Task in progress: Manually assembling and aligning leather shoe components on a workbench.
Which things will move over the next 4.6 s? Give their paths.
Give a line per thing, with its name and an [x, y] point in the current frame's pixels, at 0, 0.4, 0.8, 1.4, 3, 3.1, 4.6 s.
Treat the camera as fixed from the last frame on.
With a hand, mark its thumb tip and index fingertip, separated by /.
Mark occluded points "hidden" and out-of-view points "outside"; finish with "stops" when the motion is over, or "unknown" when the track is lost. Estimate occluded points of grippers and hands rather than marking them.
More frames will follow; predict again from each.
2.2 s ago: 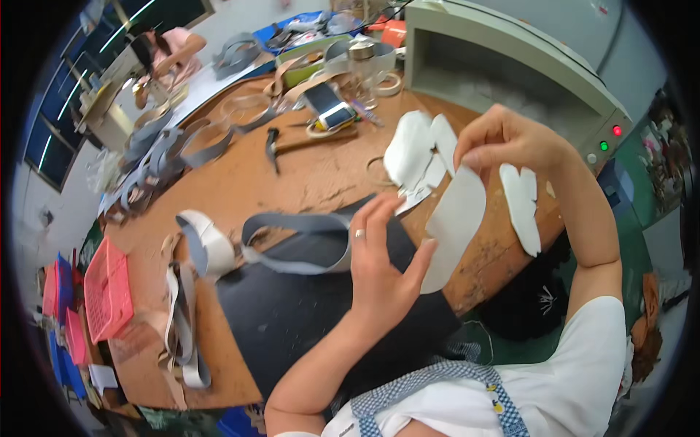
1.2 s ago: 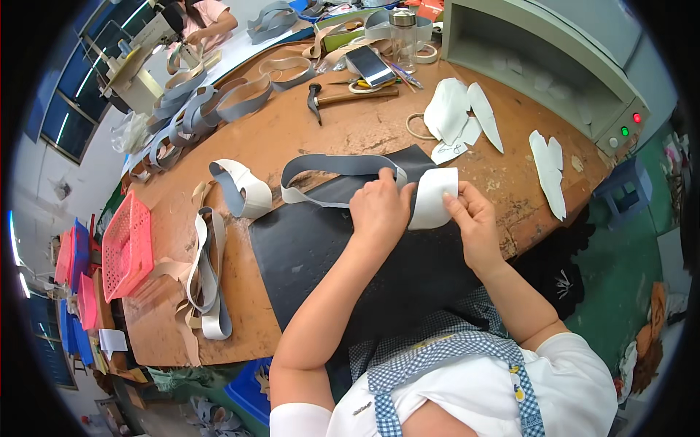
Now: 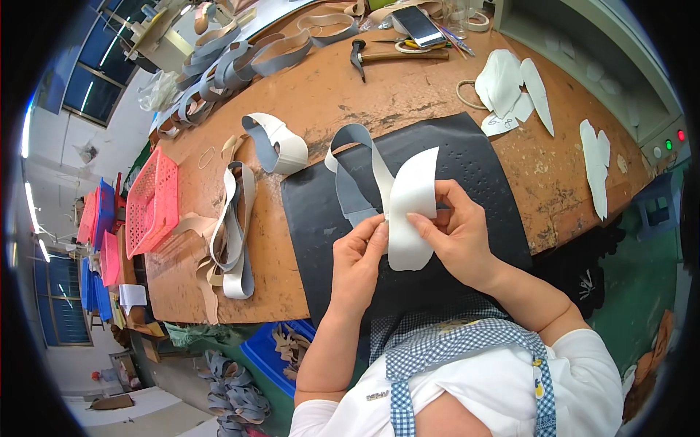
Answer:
white curved reinforcement piece: [412, 208] [392, 209] [385, 207] [381, 216] [398, 226] [398, 226] [397, 238]
gray-blue leather shoe upper loop: [361, 180] [354, 182] [351, 182] [349, 189] [396, 183] [395, 183] [405, 187]
left hand: [384, 225]/[396, 216] [375, 233]/[378, 224] [369, 236]/[372, 225] [386, 241]/[385, 225] [390, 241]/[372, 223] [390, 242]/[372, 227] [393, 225]/[373, 200]
right hand: [414, 217]/[417, 195] [396, 206]/[401, 187] [390, 209]/[395, 189] [380, 206]/[385, 184] [404, 208]/[409, 216] [405, 205]/[409, 213] [408, 248]/[398, 236]

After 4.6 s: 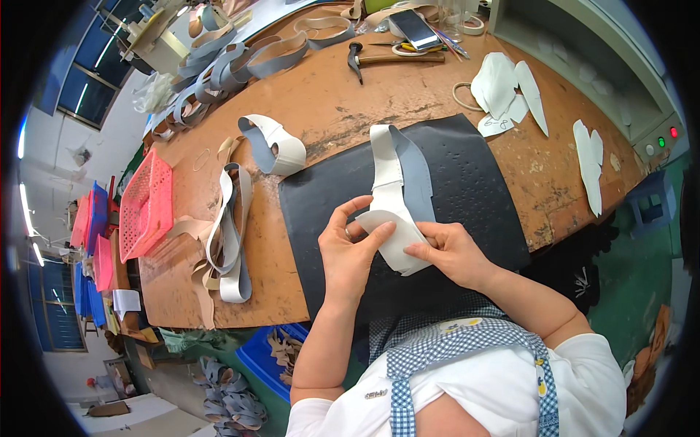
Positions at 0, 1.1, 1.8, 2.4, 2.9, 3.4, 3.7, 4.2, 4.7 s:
white curved reinforcement piece: [396, 238] [405, 242] [377, 218] [377, 205] [366, 197] [358, 200] [367, 206] [320, 224] [332, 278]
gray-blue leather shoe upper loop: [401, 188] [401, 201] [382, 190] [380, 181] [376, 176] [380, 182] [381, 187] [365, 249] [358, 315]
left hand: [392, 224]/[371, 201] [384, 244]/[392, 225] [344, 195]/[359, 191] [399, 233]/[393, 211] [371, 219]/[375, 215] [351, 219]/[352, 212] [346, 225]/[352, 209] [326, 271]/[345, 229] [343, 297]/[371, 255]
right hand: [408, 248]/[396, 236] [422, 252]/[399, 222] [391, 217]/[401, 219] [393, 179]/[410, 206] [387, 169]/[379, 201] [373, 216]/[382, 217] [380, 211]/[389, 214] [430, 168]/[416, 159] [490, 290]/[446, 281]

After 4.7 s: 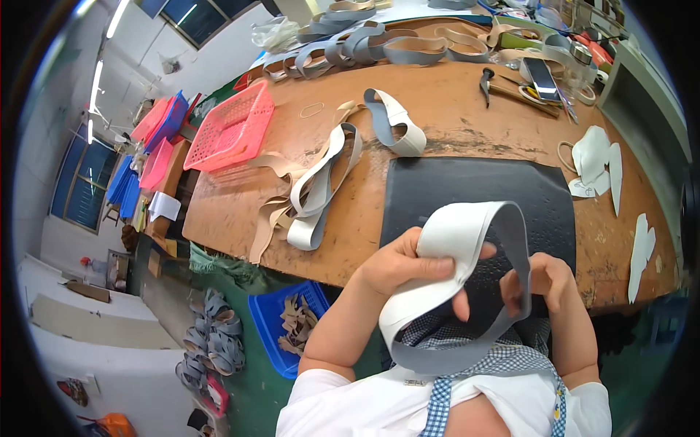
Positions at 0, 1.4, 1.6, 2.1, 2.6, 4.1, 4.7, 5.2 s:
gray-blue leather shoe upper loop: [459, 286] [484, 193] [484, 193] [484, 193] [484, 193] [484, 193] [484, 193] [491, 189]
beige lining strip: [276, 167] [251, 183] [250, 105] [410, 237] [411, 226] [481, 246] [514, 258] [579, 293]
left hand: [450, 268]/[480, 243] [265, 149]/[260, 149] [241, 97]/[236, 95] [379, 271]/[390, 272] [390, 222]/[385, 223] [454, 226]/[459, 228] [487, 276]/[488, 264] [455, 237]/[465, 216]
right hand: [545, 315]/[515, 295] [549, 163]/[541, 149] [543, 168]/[533, 160] [411, 205]/[399, 204] [419, 208]/[408, 230] [490, 173]/[489, 172] [524, 260]/[500, 265] [575, 325]/[569, 294]

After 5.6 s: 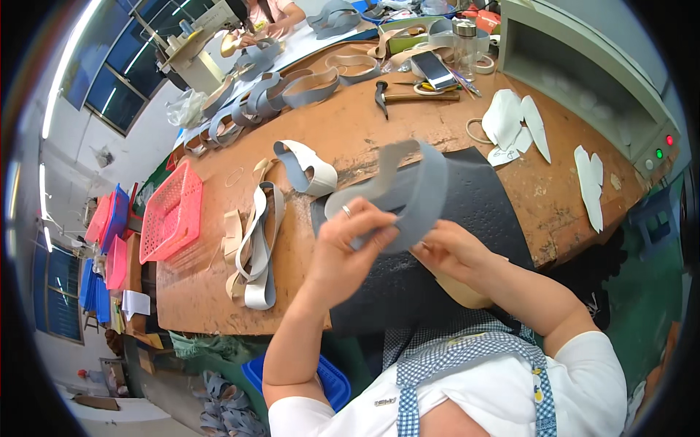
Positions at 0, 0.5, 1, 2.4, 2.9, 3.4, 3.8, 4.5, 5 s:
gray-blue leather shoe upper loop: [396, 199] [402, 228] [404, 229] [397, 229] [396, 232] [397, 237] [408, 242] [378, 241] [376, 241]
beige lining strip: [465, 286] [387, 232] [385, 229] [401, 275] [386, 244] [409, 244] [399, 254] [374, 235] [373, 229]
left hand: [392, 234]/[392, 222] [388, 264]/[382, 254] [388, 263]/[381, 242] [378, 262]/[379, 259] [381, 272]/[378, 265] [387, 268]/[389, 260] [392, 216]/[385, 222] [385, 282]/[375, 265] [378, 277]/[376, 267]
right hand: [416, 225]/[411, 229] [409, 242]/[394, 232] [409, 241]/[392, 233] [416, 239]/[414, 219] [429, 224]/[424, 219] [430, 221]/[427, 210] [422, 232]/[422, 209] [393, 243]/[386, 235] [389, 248]/[385, 239]

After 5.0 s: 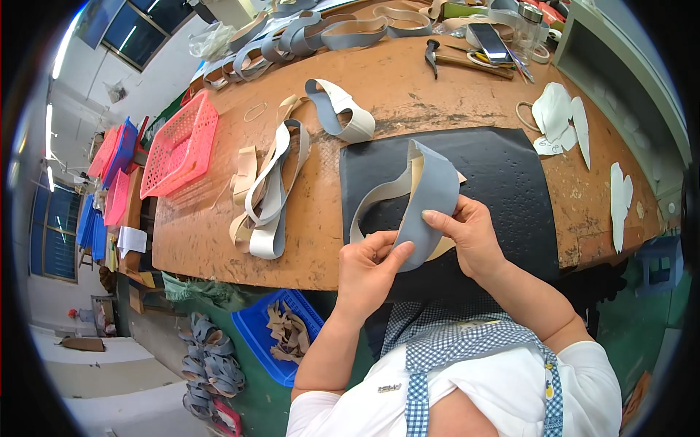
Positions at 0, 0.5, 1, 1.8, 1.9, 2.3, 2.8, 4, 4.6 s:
gray-blue leather shoe upper loop: [416, 205] [415, 211] [413, 218] [410, 224] [408, 226] [410, 226] [399, 174] [395, 202] [380, 214]
beige lining strip: [413, 191] [417, 192] [415, 198] [416, 198] [414, 199] [418, 193] [405, 247] [435, 182] [412, 191]
left hand: [410, 245]/[407, 234] [412, 247]/[411, 235] [417, 236]/[414, 223] [419, 238]/[418, 231] [423, 239]/[421, 233] [422, 241]/[423, 236] [392, 235]/[386, 222] [390, 227]/[404, 205] [389, 237]/[391, 212]
right hand: [428, 216]/[424, 205] [437, 196]/[428, 175] [427, 212]/[424, 198] [426, 213]/[422, 189] [431, 200]/[427, 185] [433, 195]/[432, 186] [409, 112]/[407, 111] [434, 257]/[432, 226] [419, 266]/[425, 221]

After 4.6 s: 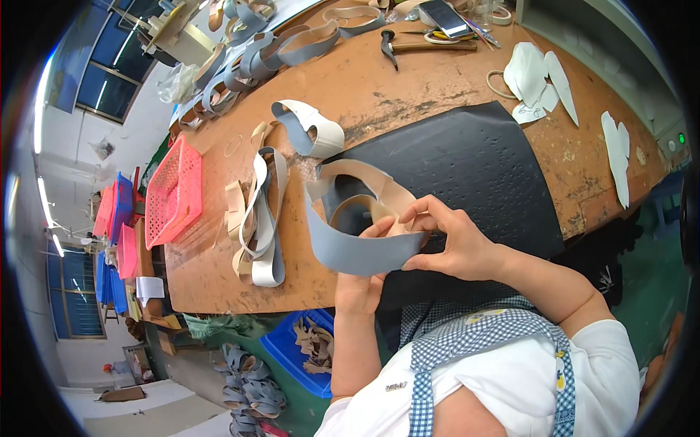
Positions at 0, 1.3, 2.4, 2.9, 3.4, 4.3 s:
gray-blue leather shoe upper loop: [361, 227] [352, 237] [358, 236] [366, 236] [370, 236] [374, 237]
beige lining strip: [388, 197] [383, 212] [383, 208] [384, 204] stops
left hand: [374, 248]/[375, 220] [379, 263]/[369, 252] [369, 251]/[363, 243] [385, 252]/[378, 244] [363, 250]/[361, 249] [375, 258]/[381, 248]
right hand: [408, 272]/[406, 226] [400, 282]/[410, 268] [407, 266]/[417, 263] [403, 259]/[408, 252] [409, 260]/[409, 253] [397, 261]/[383, 227]

